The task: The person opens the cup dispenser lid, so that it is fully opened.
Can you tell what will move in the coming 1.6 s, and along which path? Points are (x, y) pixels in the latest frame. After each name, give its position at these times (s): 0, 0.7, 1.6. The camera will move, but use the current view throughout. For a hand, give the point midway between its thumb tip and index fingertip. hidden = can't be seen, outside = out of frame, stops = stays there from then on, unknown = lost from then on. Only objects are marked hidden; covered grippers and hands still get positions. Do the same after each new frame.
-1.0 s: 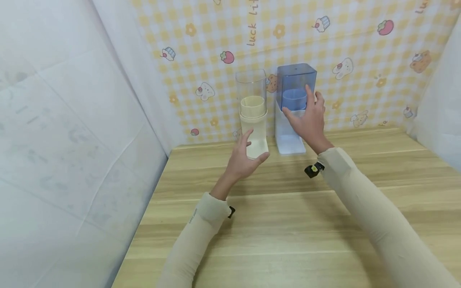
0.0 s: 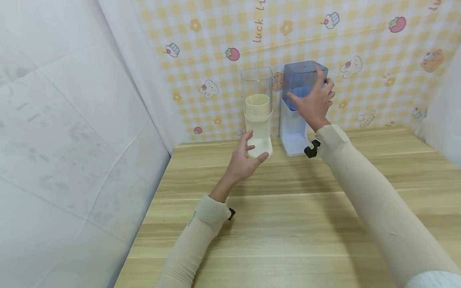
translucent blue dispenser lid: (303, 84) (303, 85) (306, 100)
light blue dispenser base: (295, 122) (295, 124) (297, 144)
right hand: (301, 77) (302, 78) (312, 92)

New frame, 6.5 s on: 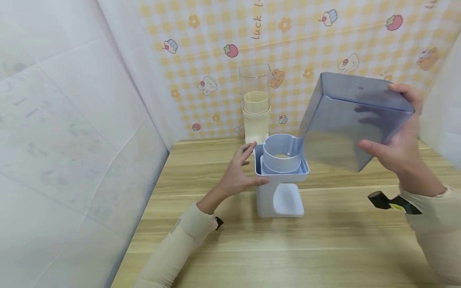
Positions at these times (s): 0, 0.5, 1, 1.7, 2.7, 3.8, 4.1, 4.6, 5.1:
translucent blue dispenser lid: (352, 120) (366, 142) (352, 175) (333, 192) (325, 193) (324, 182) (325, 181) stops
light blue dispenser base: (280, 177) (274, 176) (271, 172) (267, 166) (273, 159) (294, 141) (296, 137) (300, 130) (299, 129)
left hand: (260, 159) (253, 159) (247, 152) (242, 147) (262, 144) (286, 126) (289, 120) (293, 114) (293, 111)
right hand: (371, 115) (391, 138) (377, 167) (350, 182) (338, 190) (340, 179) (341, 178) stops

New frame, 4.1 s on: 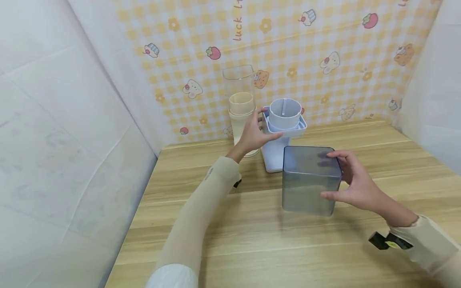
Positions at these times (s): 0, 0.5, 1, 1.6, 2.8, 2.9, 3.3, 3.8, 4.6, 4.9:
translucent blue dispenser lid: (310, 179) (315, 180) (318, 180) (314, 180) (306, 172) (305, 171) (300, 169) (299, 168) (292, 161) (291, 157)
light blue dispenser base: (281, 136) (285, 129) (285, 128) (285, 125) (284, 120) stops
left hand: (273, 120) (277, 114) (277, 111) (276, 108) (273, 109) (273, 111) (266, 125) (256, 155) (255, 162) (255, 163)
right hand: (325, 175) (326, 177) (328, 177) (325, 177) (316, 169) (315, 168) (313, 165) (311, 162) (306, 153) (306, 149)

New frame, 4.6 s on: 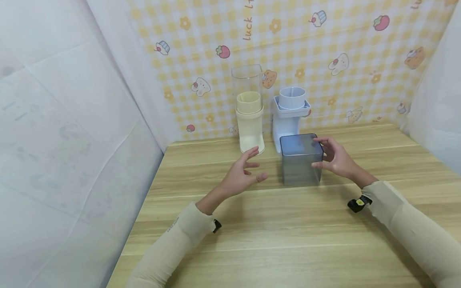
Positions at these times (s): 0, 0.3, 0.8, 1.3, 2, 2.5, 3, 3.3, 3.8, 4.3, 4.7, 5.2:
translucent blue dispenser lid: (301, 159) (299, 155) (294, 152) (292, 153) (278, 153) stops
right hand: (313, 153) (312, 150) (312, 148) (311, 145) (311, 128) (293, 108) (268, 93) (256, 83) (248, 75) (243, 78) (244, 82) (246, 85)

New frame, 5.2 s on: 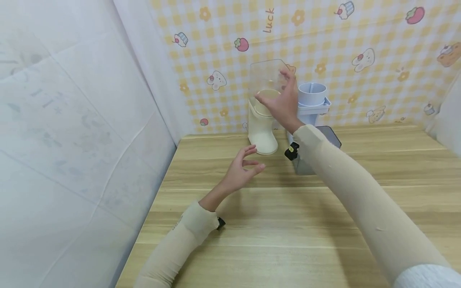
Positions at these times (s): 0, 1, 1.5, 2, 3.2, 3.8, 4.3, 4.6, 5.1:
clear dispenser lid: (270, 86) (272, 98) (281, 117) (288, 139) stops
cream dispenser base: (264, 122) (264, 140) (270, 161) (281, 182) stops
left hand: (258, 155) (236, 142) (238, 145) (252, 162) (266, 166) stops
right hand: (266, 81) (280, 92) (293, 111) (301, 133) (294, 136) (296, 139) (296, 138) (296, 135) (298, 132)

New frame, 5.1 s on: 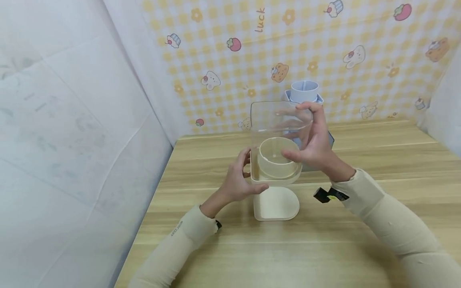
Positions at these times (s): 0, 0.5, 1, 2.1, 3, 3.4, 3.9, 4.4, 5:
clear dispenser lid: (279, 138) (279, 139) (280, 138) (282, 137) (328, 115) (351, 135) (348, 161) (333, 182) (319, 197)
cream dispenser base: (276, 180) (276, 180) (277, 180) (277, 181) (277, 179) (274, 178) (268, 176) (263, 175) (258, 172)
left hand: (260, 166) (260, 166) (261, 167) (262, 167) (259, 164) (253, 162) (247, 161) (242, 158) (236, 151)
right hand: (287, 128) (287, 129) (288, 126) (295, 133) (345, 107) (376, 125) (376, 152) (356, 175) (336, 190)

